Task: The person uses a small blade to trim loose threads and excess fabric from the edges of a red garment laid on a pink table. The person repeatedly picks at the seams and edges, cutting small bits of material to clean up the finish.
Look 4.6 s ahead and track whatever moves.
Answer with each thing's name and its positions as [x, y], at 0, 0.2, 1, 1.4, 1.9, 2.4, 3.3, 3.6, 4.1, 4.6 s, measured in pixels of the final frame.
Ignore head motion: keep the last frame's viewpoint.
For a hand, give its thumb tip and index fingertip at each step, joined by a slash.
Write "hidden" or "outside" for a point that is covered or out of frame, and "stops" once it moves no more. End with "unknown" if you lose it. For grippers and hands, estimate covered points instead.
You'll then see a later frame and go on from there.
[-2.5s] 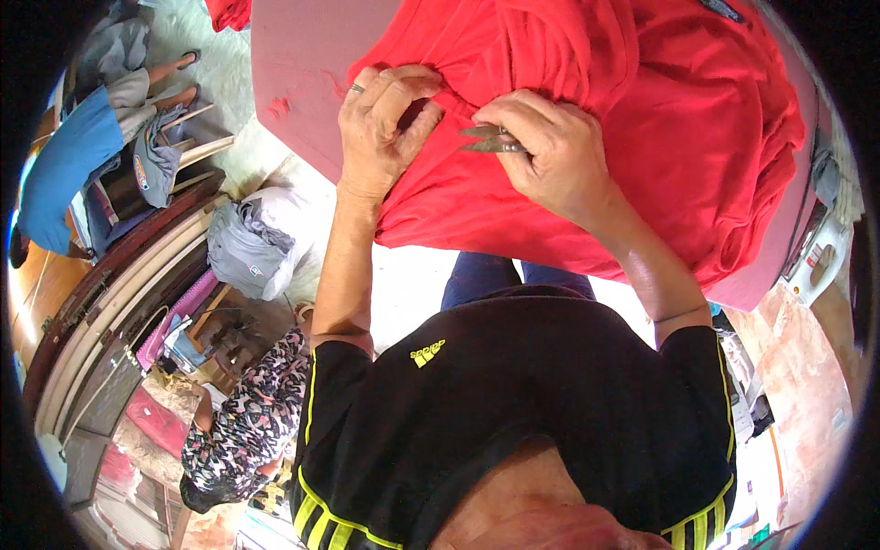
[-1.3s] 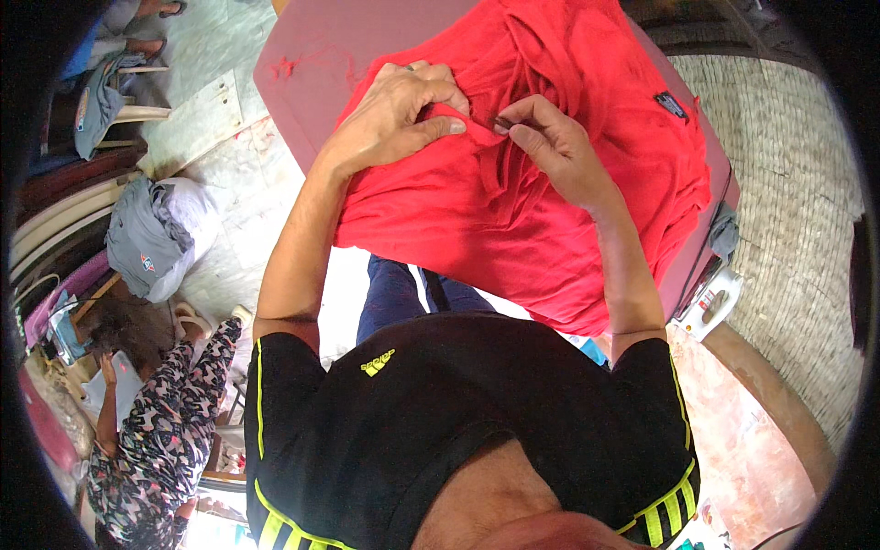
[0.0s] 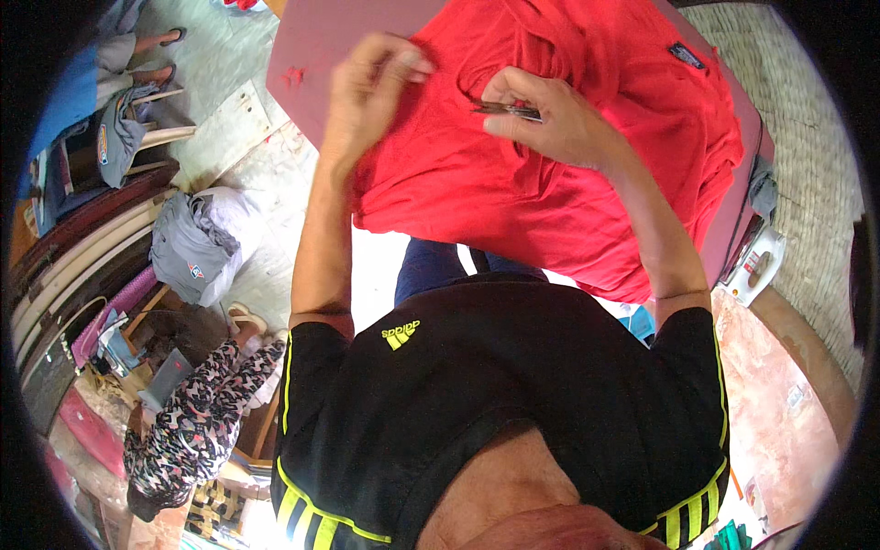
red garment: [516, 154] [495, 143] [505, 160] [509, 164] [511, 172] [519, 170] [519, 182] [516, 182] [532, 176] [533, 154]
small metal thread snips: [509, 110] [507, 105] [536, 117] [539, 119] [551, 125] [552, 120] [509, 167] [511, 163] [517, 126] [516, 101]
left hand: [401, 57]/[408, 57] [333, 75]/[316, 52] [453, 108]/[455, 101] [350, 143]/[344, 124] [296, 137]/[287, 120] [435, 170]/[422, 165] [451, 134]/[457, 118] [460, 117]/[461, 103] [484, 126]/[490, 108] [482, 113]/[487, 102]
right hand: [490, 116]/[496, 103] [485, 118]/[492, 110] [504, 127]/[507, 121] [512, 126]/[516, 125] [520, 133]/[518, 122] [515, 136]/[510, 113] [516, 158]/[508, 145] [517, 155]/[506, 140] [510, 126]/[509, 108] [525, 109]/[519, 101]

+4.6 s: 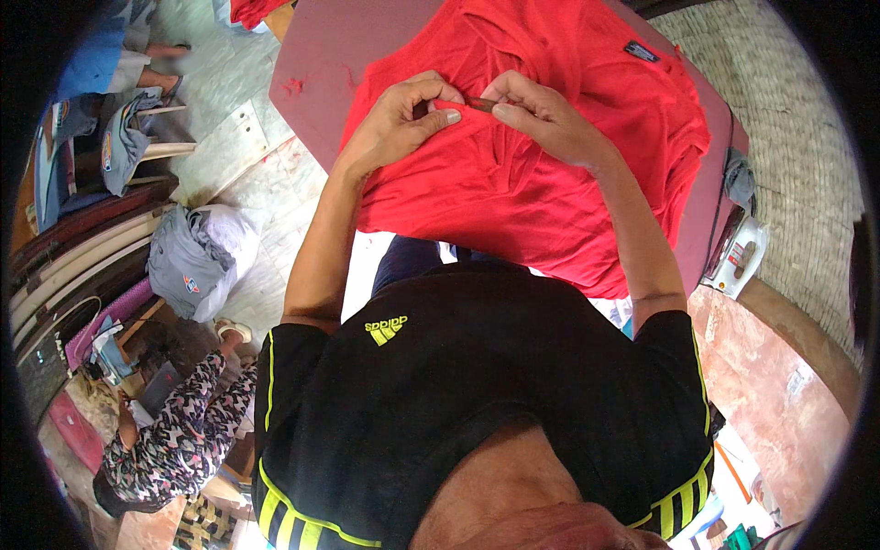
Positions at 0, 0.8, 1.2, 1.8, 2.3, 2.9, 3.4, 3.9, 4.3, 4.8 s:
red garment: [502, 151] [500, 155] [499, 162] [478, 113] [461, 133] [486, 130] [472, 123] [468, 121] [460, 117] [453, 131]
small metal thread snips: [484, 104] [508, 100] [510, 109] [546, 139] [404, 58] [434, 57] [432, 54] [405, 66] [393, 72] [409, 83]
left hand: [455, 118]/[459, 108] [468, 124]/[477, 106] [403, 174]/[384, 160] [481, 174]/[495, 140] [389, 96]/[371, 71] [375, 71]/[380, 72] [382, 86]/[387, 75] [368, 75]/[369, 70] [364, 77]/[370, 69] [371, 97]/[372, 56]
right hand: [491, 110]/[487, 105] [482, 112]/[478, 79] [475, 125]/[471, 102] [505, 132]/[509, 132] [399, 73]/[396, 57] [417, 77]/[412, 53] [409, 73]/[405, 50] [407, 72]/[410, 60] [400, 75]/[401, 63] [415, 92]/[406, 84]

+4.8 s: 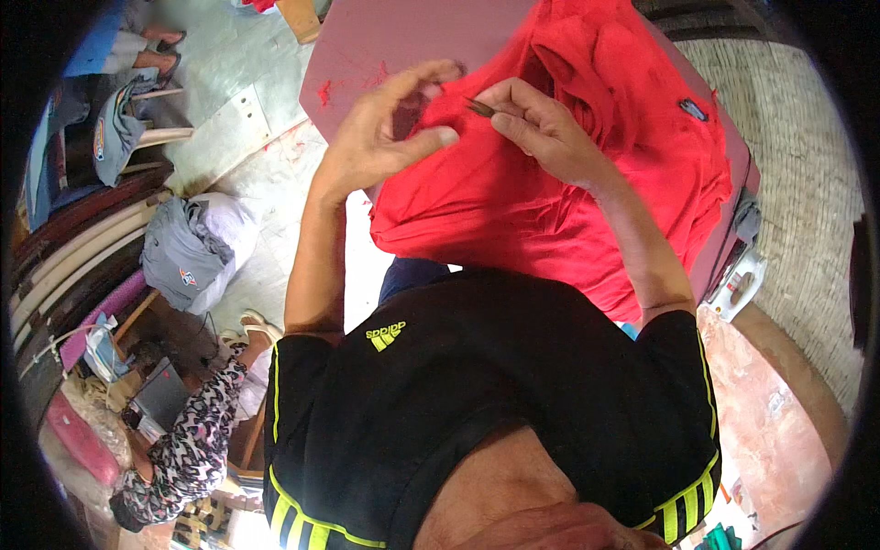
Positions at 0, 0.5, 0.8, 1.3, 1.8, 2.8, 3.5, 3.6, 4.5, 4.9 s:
red garment: [529, 172] [538, 199] [531, 201] [532, 208] [529, 204] [527, 210] [527, 221] [526, 221] [543, 200] [539, 186]
small metal thread snips: [484, 109] [492, 122] [502, 126] [491, 130] [507, 132] [505, 141] [463, 161] [460, 161] [518, 132] [504, 125]
left hand: [446, 121]/[449, 73] [456, 124]/[468, 109] [455, 120]/[455, 118] [431, 120]/[432, 112] [449, 149]/[455, 135] [436, 179]/[444, 151] [428, 165]/[427, 160] [429, 165]/[428, 160] [482, 155]/[478, 120] [471, 128]/[476, 105]
right hand: [491, 121]/[479, 108] [491, 129]/[488, 96] [499, 139]/[500, 111] [501, 139]/[502, 125] [499, 145]/[502, 119] [509, 153]/[504, 130] [472, 169]/[467, 154] [470, 170]/[465, 154] [506, 143]/[506, 122] [501, 130]/[499, 114]

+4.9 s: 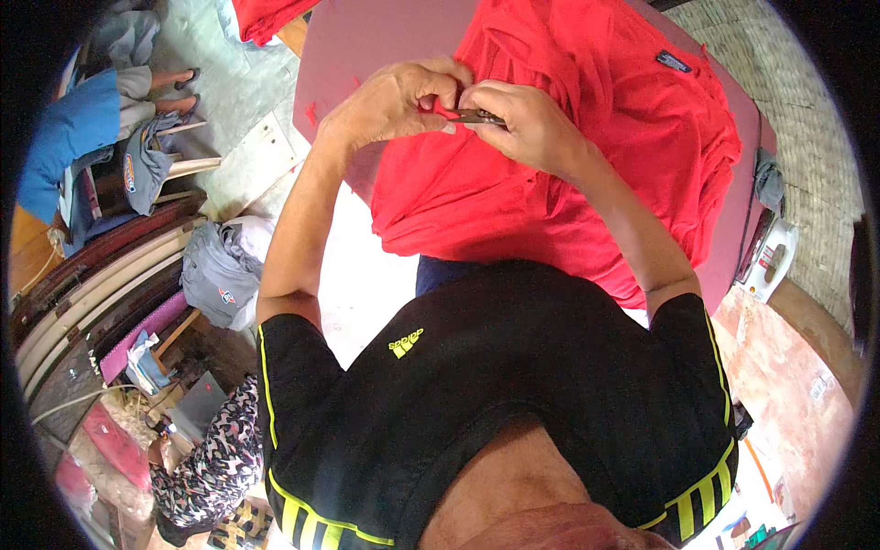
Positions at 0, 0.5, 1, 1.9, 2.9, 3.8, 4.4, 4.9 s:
red garment: [523, 172] [506, 190] [508, 200] [508, 197] [510, 190] [513, 192] [528, 174] [523, 161]
small metal thread snips: [476, 117] [466, 156] [463, 155] [461, 125] [462, 126] [478, 144] [485, 114] [482, 110]
left hand: [447, 126]/[446, 103] [426, 128]/[427, 110] [435, 138]/[438, 127] [422, 130]/[419, 127] [433, 129]/[434, 123] [387, 137]/[384, 120] [469, 131]/[464, 114] [466, 122]/[467, 115]
right hand: [474, 122]/[469, 108] [477, 149]/[472, 141] [473, 154]/[466, 135] [472, 130]/[472, 122] [471, 135]/[481, 123] [475, 147]/[469, 130] [469, 126]/[475, 115] [484, 116]/[480, 105]

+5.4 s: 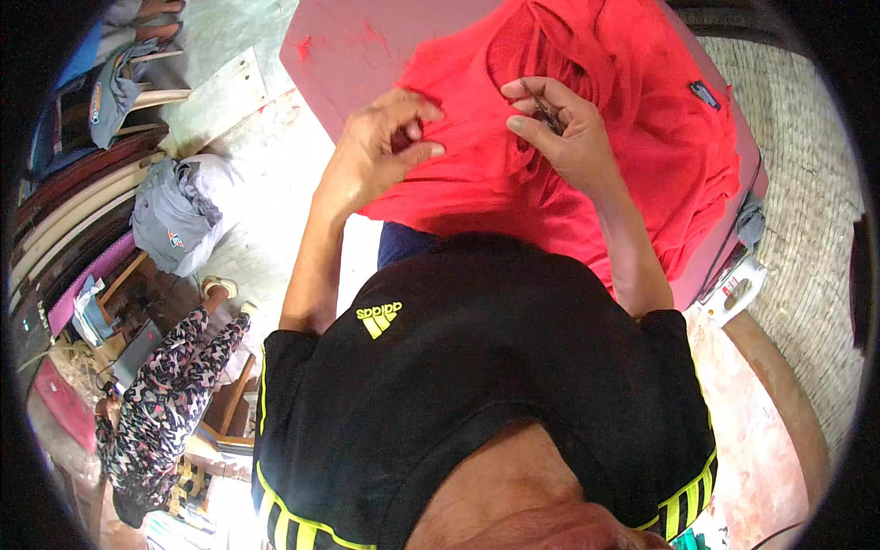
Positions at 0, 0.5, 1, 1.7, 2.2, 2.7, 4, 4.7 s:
red garment: [520, 148] [515, 162] [518, 175] [530, 141] [517, 182] [504, 150] [520, 157] [511, 190]
small metal thread snips: [547, 115] [545, 139] [538, 141] [463, 169] [504, 121] [516, 102] [521, 101] [483, 158]
left hand: [434, 140]/[434, 115] [457, 178]/[452, 153] [456, 173]/[454, 169] [437, 169]/[436, 171] [455, 141]/[456, 104] [449, 105]/[454, 79] [473, 103]/[481, 86] [436, 118]/[448, 108]
right hand: [508, 122]/[506, 89] [517, 139]/[522, 129] [509, 144]/[519, 128] [467, 180]/[477, 166] [496, 127]/[496, 103] [492, 110]/[499, 94] [513, 114]/[517, 93] [489, 153]/[489, 143]

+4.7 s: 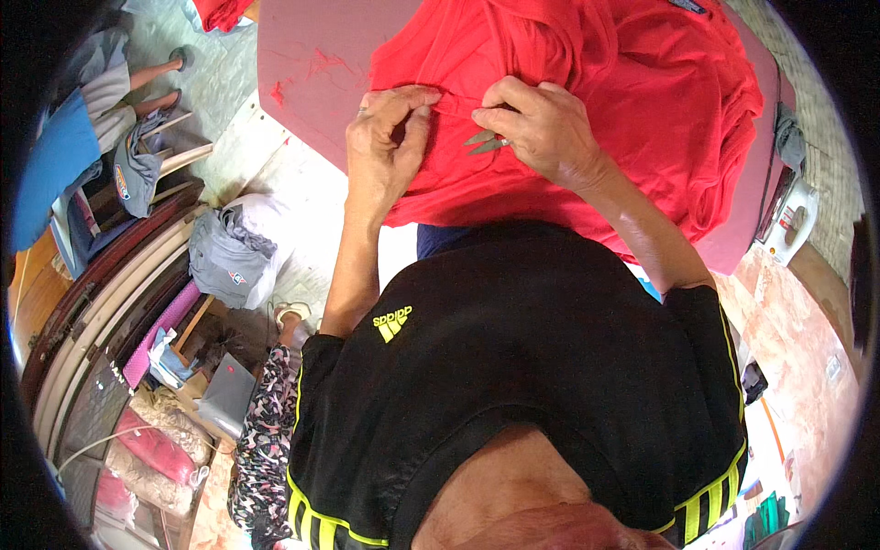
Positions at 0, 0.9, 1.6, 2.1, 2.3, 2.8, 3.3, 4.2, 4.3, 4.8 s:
red garment: [523, 165] [509, 158] [501, 137] [507, 125] [511, 130] [528, 140] [511, 124] [493, 126] [489, 121] [511, 105]
small metal thread snips: [485, 140] [497, 134] [489, 87] [519, 83] [527, 93] [566, 107] [473, 12] [483, 12] [492, 15] [532, 30]
left hand: [428, 114]/[435, 101] [438, 121]/[426, 125] [438, 120]/[427, 124] [410, 123]/[407, 115] [408, 158]/[402, 160] [518, 144]/[512, 107] [493, 164]/[487, 141] [355, 194]/[331, 182] [395, 192]/[371, 182] [395, 28]/[403, 15]
right hand: [490, 133]/[486, 124] [482, 124]/[464, 105] [464, 106]/[464, 88] [495, 93]/[505, 94] [500, 100]/[512, 100] [528, 101]/[531, 94] [440, 16]/[432, 25] [453, 23]/[446, 32] [467, 16]/[455, 28] outside/[504, 12]

